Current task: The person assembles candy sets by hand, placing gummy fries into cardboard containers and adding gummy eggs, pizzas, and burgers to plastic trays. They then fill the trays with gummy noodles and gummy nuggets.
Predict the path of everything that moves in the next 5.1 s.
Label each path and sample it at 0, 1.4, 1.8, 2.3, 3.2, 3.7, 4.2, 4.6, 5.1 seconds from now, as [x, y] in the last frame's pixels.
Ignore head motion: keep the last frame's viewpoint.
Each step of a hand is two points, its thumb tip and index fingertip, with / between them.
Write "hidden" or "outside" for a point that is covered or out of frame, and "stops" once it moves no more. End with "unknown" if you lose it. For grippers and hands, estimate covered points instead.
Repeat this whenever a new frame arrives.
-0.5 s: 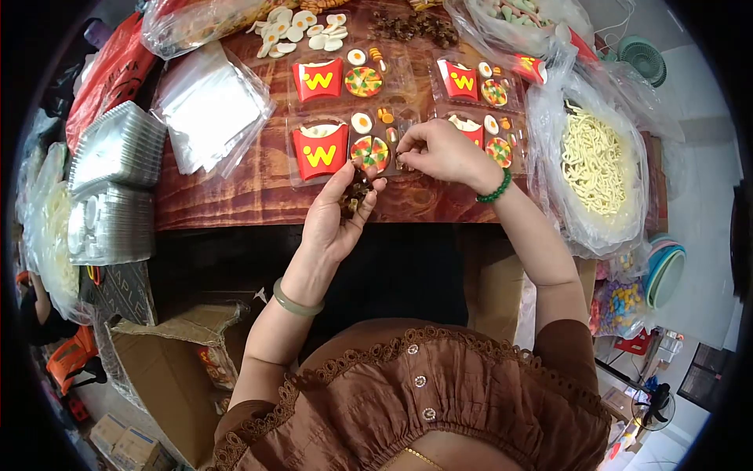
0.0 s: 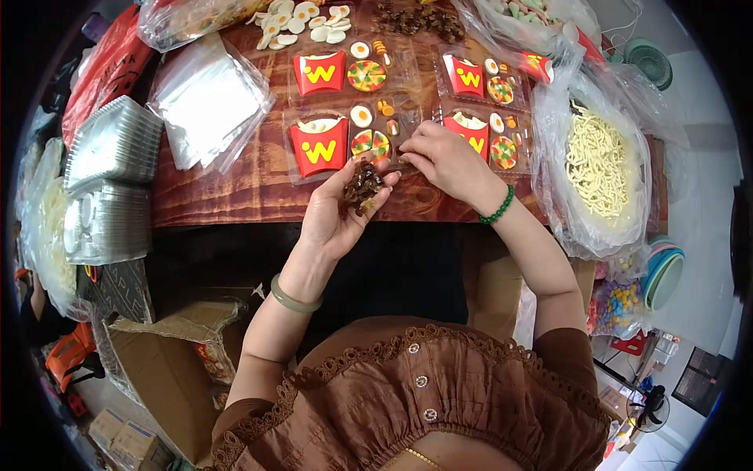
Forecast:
handful of brown cola gummies: [362, 187] [390, 182] [381, 170] [380, 160] [411, 158] [468, 180] [486, 185] stops
brown cola gummy: hidden [394, 159] [400, 83] [393, 77] stops
brown cola gummy: hidden hidden hidden hidden hidden [482, 159] [526, 160] stops
left hand: [349, 160]/[373, 155] [378, 149]/[396, 148] [372, 139]/[388, 140] [368, 130]/[386, 130] [398, 128]/[419, 121] [464, 156]/[476, 145] [487, 162]/[498, 156] [485, 162]/[496, 157] [481, 159]/[495, 156]
right hand: [411, 159]/[408, 149] [408, 162]/[394, 146] [400, 75]/[398, 74] [404, 78]/[402, 72] [445, 137]/[441, 128] [489, 172]/[492, 162] [530, 166]/[533, 163] [531, 167]/[535, 166] [529, 164]/[532, 159]

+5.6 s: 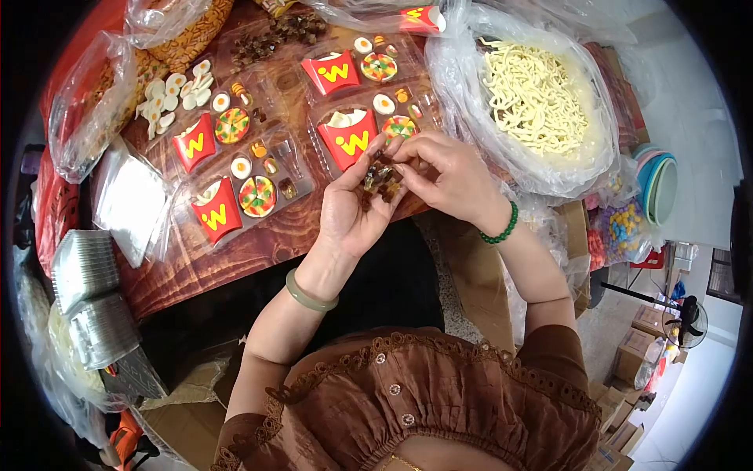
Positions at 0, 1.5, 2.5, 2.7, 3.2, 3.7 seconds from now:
handful of brown cola gummies: [380, 178] [310, 88] hidden hidden hidden hidden
left hand: [362, 153]/[383, 135] [295, 63]/[312, 51] outside outside outside outside
right hand: [404, 171]/[402, 157] [409, 69]/[416, 68] outside outside outside outside

